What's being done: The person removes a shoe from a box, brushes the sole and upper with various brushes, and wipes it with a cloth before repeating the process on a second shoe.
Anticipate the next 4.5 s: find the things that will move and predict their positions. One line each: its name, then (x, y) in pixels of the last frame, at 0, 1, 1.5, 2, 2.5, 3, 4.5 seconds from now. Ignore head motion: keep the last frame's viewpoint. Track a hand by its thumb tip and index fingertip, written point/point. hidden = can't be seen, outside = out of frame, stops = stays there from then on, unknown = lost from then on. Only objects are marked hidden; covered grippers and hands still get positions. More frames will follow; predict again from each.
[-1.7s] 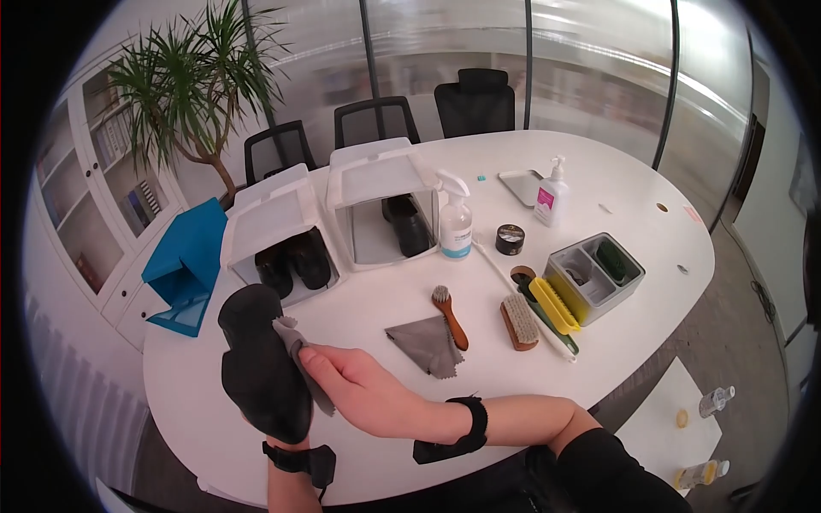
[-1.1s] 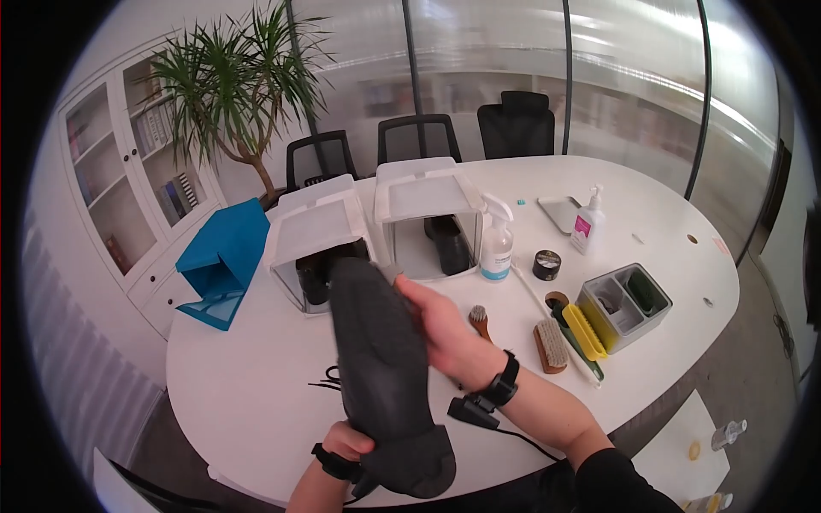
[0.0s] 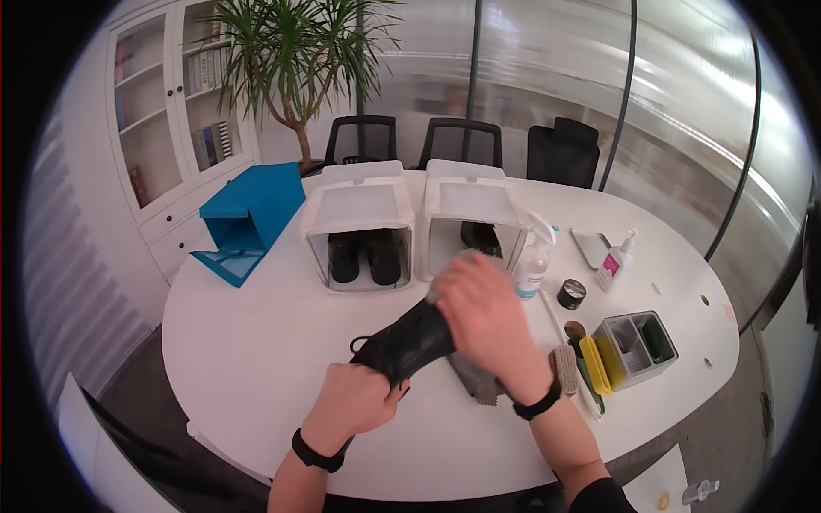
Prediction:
black leather lace-up shoe: (408, 344) (395, 351) (390, 330) (415, 297) (409, 294) (382, 356) (414, 337)
grey polishing cloth: (449, 280) (411, 323) (425, 298) (395, 328) (395, 354) (518, 240) (439, 266)
left hand: (403, 386)/(379, 393) (393, 354)/(384, 361) (340, 320)/(376, 324) (347, 347)/(378, 320) (341, 354)/(381, 324) (407, 401)/(407, 379) (369, 312)/(407, 301)
right hand: (443, 305)/(443, 294) (418, 336)/(418, 330) (447, 300)/(441, 290) (394, 369)/(376, 343) (414, 372)/(388, 359) (512, 268)/(515, 241) (432, 302)/(429, 281)

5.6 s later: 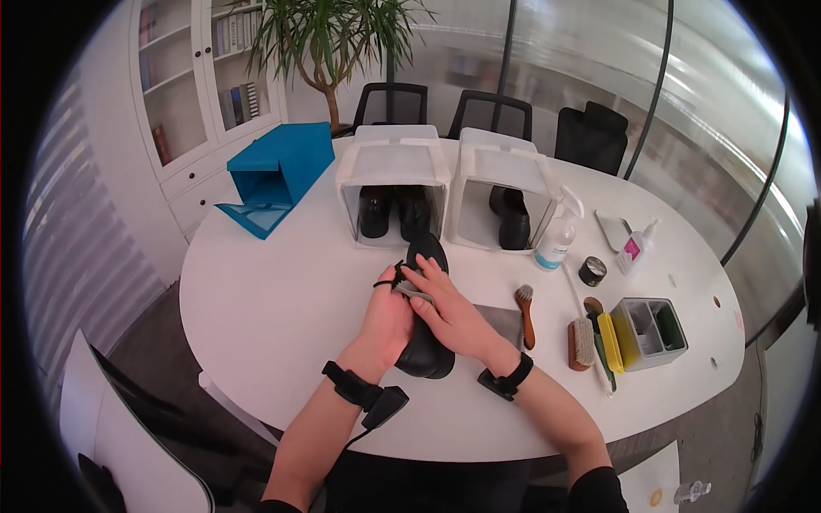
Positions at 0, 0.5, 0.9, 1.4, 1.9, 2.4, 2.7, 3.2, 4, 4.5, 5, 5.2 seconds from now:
black leather lace-up shoe: (423, 312) (380, 292) (404, 302) (395, 281) (401, 279) (405, 290) (411, 266) (463, 244) (406, 282) (439, 280) (416, 250) (411, 256)
grey polishing cloth: (413, 289) (405, 355) (433, 273) (410, 307) (434, 302) (457, 296) (469, 255) (489, 211) (437, 274) (441, 262) (488, 224) (480, 234)
left hand: (391, 264)/(433, 266) (331, 287)/(364, 275) (362, 284)/(396, 271) (362, 284)/(398, 277) (446, 320)/(443, 317) (454, 324)/(453, 319) (450, 282)/(452, 280) (452, 241)/(466, 219) (390, 265)/(397, 269) (400, 276)/(410, 271) (387, 259)/(395, 248) (399, 279)/(407, 264)
right hand: (417, 301)/(409, 270) (424, 369)/(400, 342) (436, 299)/(434, 276) (416, 361)/(417, 292) (447, 343)/(431, 279) (459, 318)/(440, 281) (470, 275)/(464, 239) (482, 269)/(476, 214) (445, 307)/(426, 269) (435, 300)/(421, 266) (499, 261)/(493, 220) (470, 277)/(466, 232)

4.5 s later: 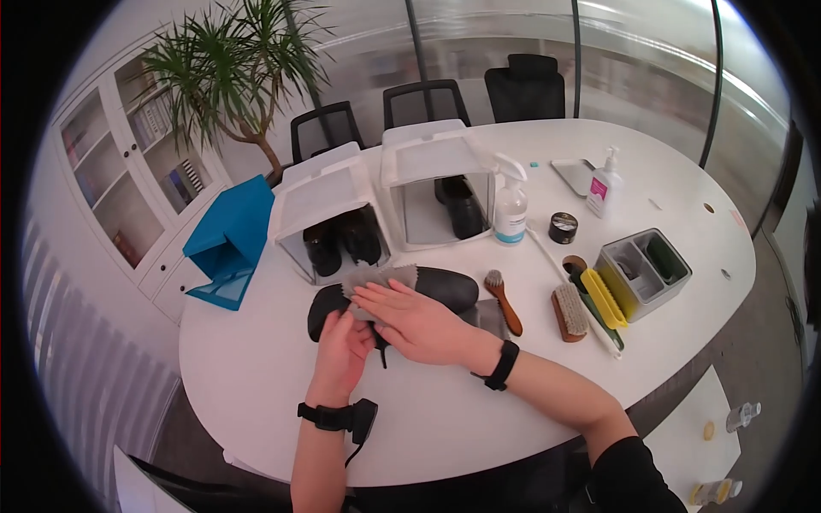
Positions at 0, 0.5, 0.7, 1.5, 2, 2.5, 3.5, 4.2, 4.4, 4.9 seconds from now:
black leather lace-up shoe: (391, 301) (351, 283) (347, 293) (351, 285) (370, 282) (364, 300) (387, 293) (361, 333) (365, 334) (350, 336)
grey polishing cloth: (378, 287) (411, 232) (404, 247) (435, 265) (370, 343) (384, 281) (404, 260) (393, 269) (365, 309) (385, 279)
left hand: (351, 312)/(360, 302) (325, 304)/(332, 288) (342, 319)/(346, 301) (313, 307)/(329, 288) (324, 317)/(347, 295) (345, 315)/(366, 291) (352, 315)/(378, 294) (389, 333)/(391, 308) (396, 345)/(380, 318) (384, 333)/(383, 313)
right hand: (386, 327)/(359, 299) (439, 264)/(413, 226) (412, 293)/(387, 251) (454, 257)/(437, 232) (384, 335)/(376, 315) (395, 292)/(385, 276) (414, 280)/(395, 262) (393, 301)/(378, 275) (369, 357)/(341, 329) (397, 301)/(375, 278)

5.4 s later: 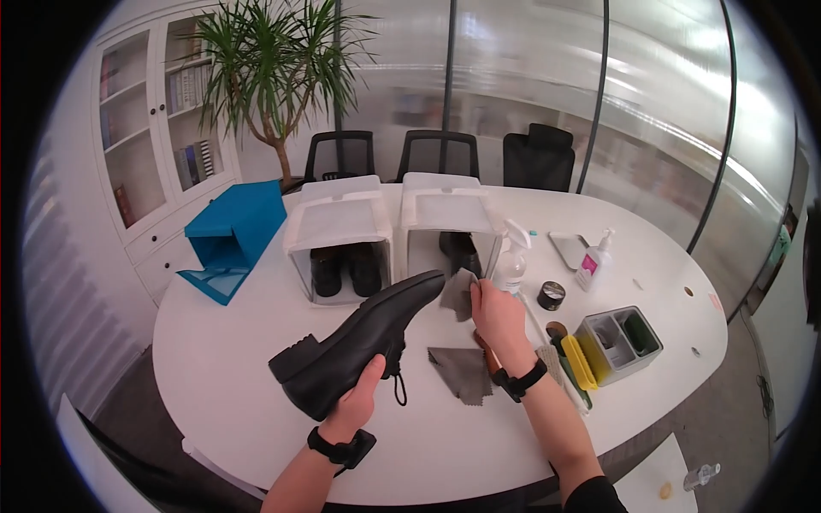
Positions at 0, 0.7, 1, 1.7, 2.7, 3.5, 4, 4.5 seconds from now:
black leather lace-up shoe: (359, 341) (361, 361) (364, 359) (365, 353) (372, 339) (399, 326) (391, 326) (398, 323)
grey polishing cloth: (459, 294) (413, 307) (390, 321) (438, 286) (359, 375) (396, 338) (455, 280) hidden
left hand: (379, 355)/(382, 338) (400, 368)/(399, 353) (400, 372)/(402, 358) (389, 362)/(392, 346) (394, 370)/(395, 362) (354, 354)/(374, 336) (351, 346)/(372, 318) (376, 346)/(390, 355)
right hand: (470, 289)/(476, 291) (402, 331)/(408, 320) (394, 350)/(397, 338) (450, 285)/(448, 286) (378, 377)/(359, 360) (381, 365)/(369, 344) (462, 286)/(461, 272) (464, 292)/(446, 288)

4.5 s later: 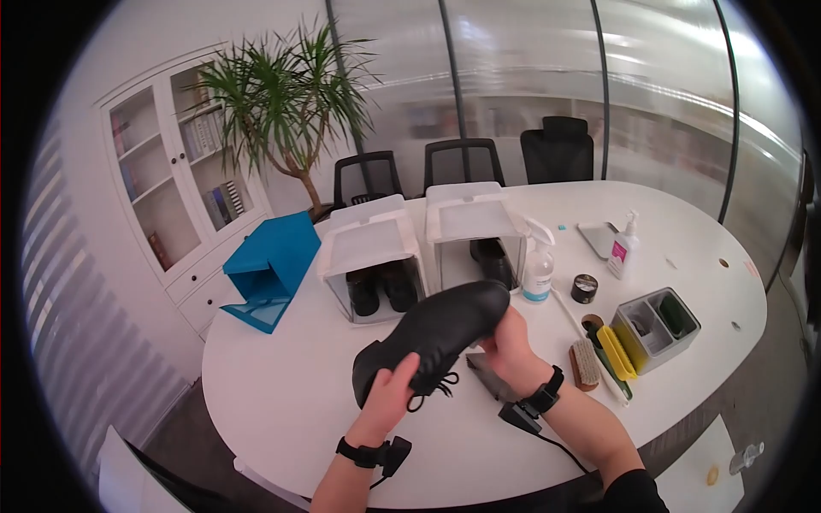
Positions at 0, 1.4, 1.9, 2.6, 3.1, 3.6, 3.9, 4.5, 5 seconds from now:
black leather lace-up shoe: (430, 333) (437, 346) (443, 319) (430, 344) (424, 324) (413, 326) (432, 338) stops
grey polishing cloth: hidden (478, 291) (437, 337) (463, 320) (515, 312) (478, 310) (503, 289) (417, 346) (409, 372)
left hand: (411, 357)/(425, 364) (413, 360)/(428, 351) (377, 375)/(402, 361) (402, 366)/(409, 348) (384, 356)/(395, 341) (380, 353)/(392, 342) (397, 365)/(407, 349) (415, 370)/(423, 358) (407, 383)/(422, 370)
right hand: (491, 296)/(473, 295) (460, 310)/(460, 293) (418, 380)/(402, 366) (477, 312)/(456, 294) (516, 262)/(522, 271) (487, 281)/(479, 280) (494, 271)/(492, 267) (437, 352)/(422, 336) (429, 379)/(407, 365)

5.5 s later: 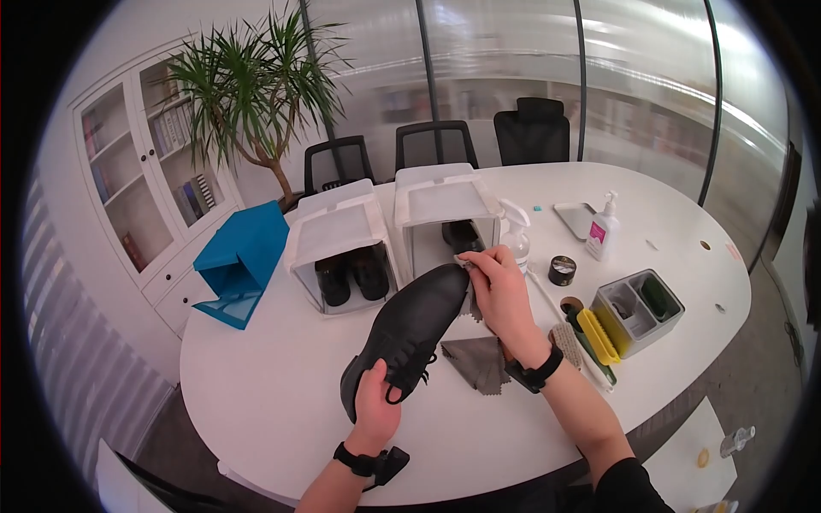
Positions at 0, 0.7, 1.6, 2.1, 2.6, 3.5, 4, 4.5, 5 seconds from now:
black leather lace-up shoe: (404, 333) (414, 336) (401, 368) (391, 370) (404, 371) (388, 337) (392, 337) (372, 342) (374, 342)
grey polishing cloth: (471, 282) (397, 349) (457, 316) (456, 314) (440, 296) (420, 336) (407, 362) (384, 374) (441, 306)
left hand: (377, 360)/(395, 346) (378, 364)/(398, 348) (413, 406)/(382, 402) (380, 391)/(359, 396) (393, 393)/(375, 407) (355, 342)/(395, 336) (377, 363)/(384, 363) (324, 364)/(340, 344) (327, 364)/(358, 338)
right hand: (472, 270)/(463, 256) (406, 350)/(390, 340) (462, 312)/(457, 312) (467, 317)/(458, 313) (445, 301)/(440, 295) (398, 415)/(389, 412) (399, 412)/(388, 409) (402, 405)/(388, 409) (452, 319)/(443, 311)

